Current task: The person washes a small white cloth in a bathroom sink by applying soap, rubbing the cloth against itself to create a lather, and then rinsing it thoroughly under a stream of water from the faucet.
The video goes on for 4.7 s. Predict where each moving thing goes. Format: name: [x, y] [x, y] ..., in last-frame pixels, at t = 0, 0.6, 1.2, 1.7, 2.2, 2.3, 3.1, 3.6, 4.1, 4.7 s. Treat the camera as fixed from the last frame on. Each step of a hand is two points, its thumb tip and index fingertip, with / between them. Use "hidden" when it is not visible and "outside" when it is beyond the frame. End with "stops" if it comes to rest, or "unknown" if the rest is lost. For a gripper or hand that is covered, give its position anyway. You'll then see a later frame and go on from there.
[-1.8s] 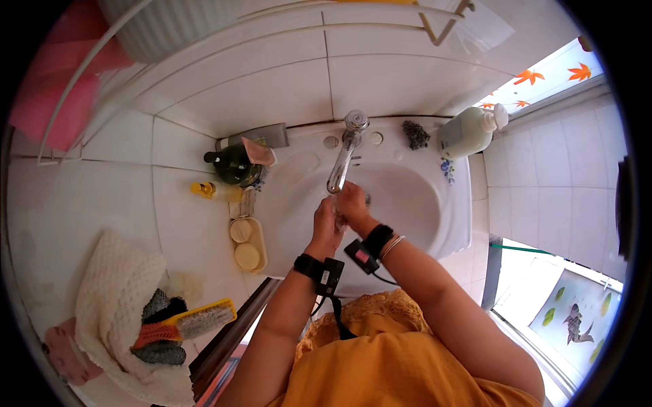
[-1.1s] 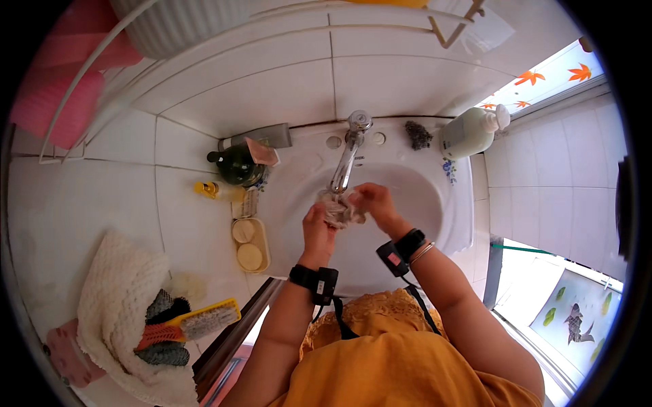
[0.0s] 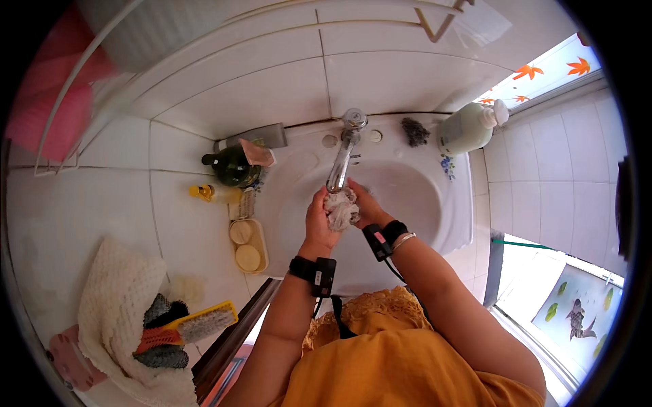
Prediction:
small white patterned cloth: [341, 209] [319, 205] [330, 204] [340, 203] [327, 201] [339, 205] [326, 208] [334, 205] [338, 209] [340, 209]
left hand: [324, 189]/[338, 188] [311, 192]/[326, 189] [330, 191]/[340, 194] [325, 215]/[325, 203] [322, 193]/[333, 194] [327, 192]/[339, 190] [324, 197]/[329, 193] [316, 199]/[323, 194] [325, 192]/[334, 194] [324, 188]/[335, 188]
right hand: [347, 179]/[337, 187] [325, 208]/[325, 201] [335, 187]/[337, 188] [354, 180]/[352, 181] [325, 205]/[328, 197] [340, 184]/[342, 181] [337, 209]/[336, 193] [347, 192]/[344, 189] [334, 189]/[335, 190] [324, 193]/[335, 191]

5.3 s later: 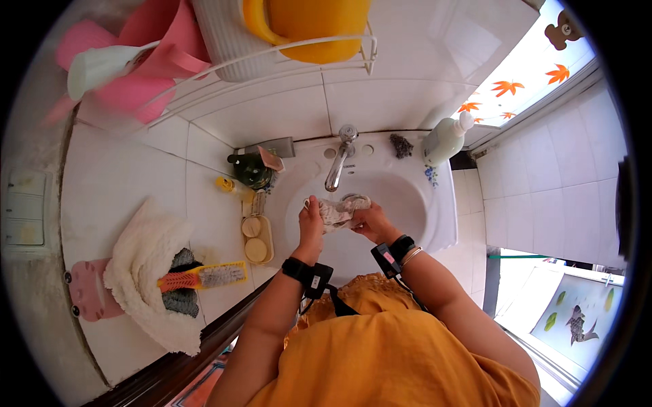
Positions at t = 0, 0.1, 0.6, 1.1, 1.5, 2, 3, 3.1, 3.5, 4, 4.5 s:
small white patterned cloth: [337, 212] [341, 211] [362, 204] [335, 203] [316, 212] [333, 207] [333, 215] [321, 212] stops
left hand: [312, 196]/[321, 207] [311, 196]/[321, 207] [326, 200]/[328, 205] [299, 200]/[304, 206] [285, 218]/[289, 222] [327, 199]/[332, 198] [323, 200]/[334, 204] [316, 198]/[327, 202] [318, 199]/[328, 202] [309, 202]/[317, 204] [325, 200]/[334, 202]
right hand: [351, 210]/[350, 199] [356, 207]/[357, 199] [395, 188]/[396, 189] [362, 182]/[360, 182] [336, 198]/[337, 197] [336, 204]/[333, 206] [332, 195]/[333, 200] [328, 200]/[328, 206] [326, 200]/[323, 204] [338, 186]/[337, 195] [328, 196]/[331, 194]

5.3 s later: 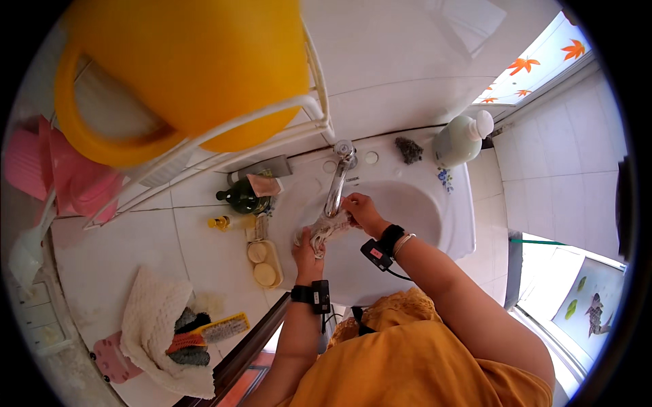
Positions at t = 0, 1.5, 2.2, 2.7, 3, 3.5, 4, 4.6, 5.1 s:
small white patterned cloth: [326, 230] [340, 220] [345, 236] [338, 224] [335, 232] [343, 218] [339, 231] [351, 222] [358, 229]
left hand: [308, 226]/[311, 227] [324, 211]/[329, 207] [328, 214]/[342, 215] [318, 215]/[330, 212] [333, 223]/[336, 213] [326, 223]/[330, 216] [327, 212]/[337, 209] [327, 227]/[328, 226] [339, 233]/[344, 233]
right hand: [341, 198]/[342, 205] [348, 192]/[333, 201] [337, 205]/[342, 202] [347, 193]/[343, 199] [349, 206]/[344, 209] [350, 199]/[349, 198] [330, 209]/[335, 207] [359, 200]/[349, 209] [371, 215]/[369, 212]

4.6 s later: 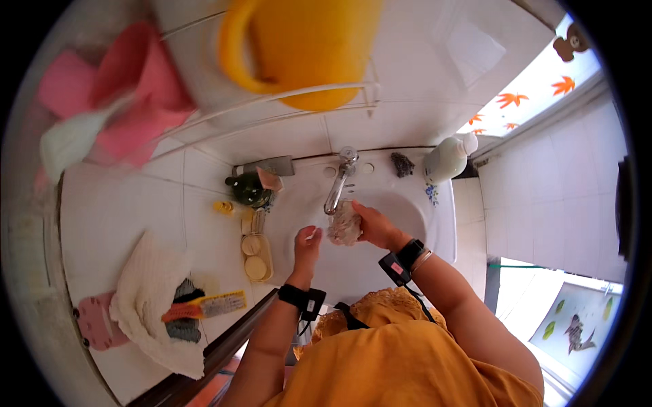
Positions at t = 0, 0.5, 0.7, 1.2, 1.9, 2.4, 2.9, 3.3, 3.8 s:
small white patterned cloth: [344, 224] [350, 231] [350, 228] [363, 211] [310, 233] [344, 204] [339, 229] [321, 246] [319, 256]
left hand: [319, 229]/[320, 229] [331, 234]/[335, 235] [314, 229]/[317, 228] [324, 209]/[330, 209] [281, 239]/[293, 236] [305, 215]/[314, 209] [331, 228]/[332, 219] [313, 250]/[310, 238] [307, 264]/[305, 252]
right hand: [354, 204]/[343, 212] [363, 219]/[362, 216] [382, 210]/[380, 206] [400, 196]/[393, 182] [337, 208]/[330, 201] [370, 187]/[370, 178] [350, 250]/[339, 244] [397, 213]/[403, 188] [327, 214]/[321, 218]

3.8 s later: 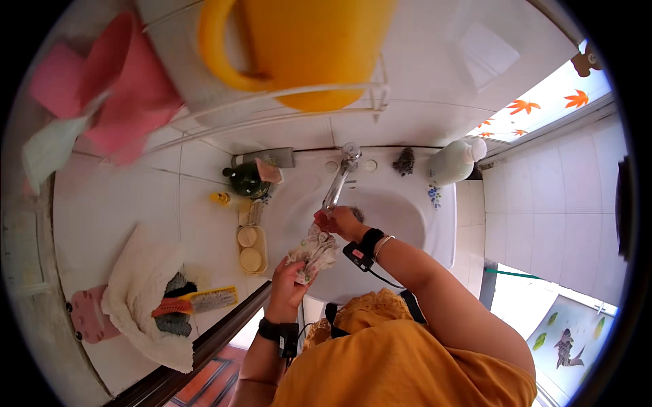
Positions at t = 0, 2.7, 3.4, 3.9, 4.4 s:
small white patterned cloth: [314, 252] [333, 225] [327, 238] [327, 232] [336, 236]
left hand: [302, 260]/[300, 247] [323, 209]/[332, 206] [321, 209]/[331, 212] [319, 213]/[330, 214] [325, 231]/[332, 227]
right hand: [325, 210]/[319, 213] [332, 199]/[333, 202] [320, 209]/[327, 207] [333, 200]/[334, 203] [336, 234]/[339, 226]

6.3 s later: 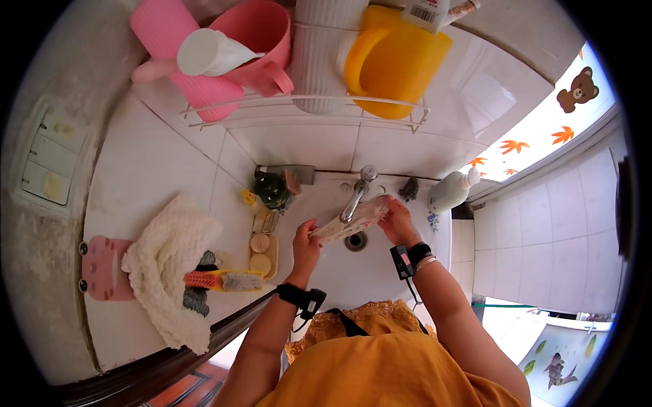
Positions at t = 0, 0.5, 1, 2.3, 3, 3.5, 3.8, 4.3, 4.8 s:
small white patterned cloth: [351, 221] [358, 221] [330, 243] [331, 241] [328, 252] [327, 232] [358, 231] hidden hidden
left hand: [313, 235]/[315, 220] [321, 226]/[323, 223] [320, 241]/[326, 238] [319, 230]/[333, 229] [319, 232]/[329, 236] [312, 219]/[320, 221] [347, 215]/[347, 221] [328, 229]/[337, 229] [326, 227]/[333, 229]
right hand: [390, 195]/[383, 196] [396, 199]/[390, 198] [334, 270]/[326, 264] [333, 238]/[331, 235] [329, 228]/[330, 224] [332, 227]/[328, 220] [369, 227]/[364, 221] [329, 230]/[332, 225] [324, 236]/[323, 230]

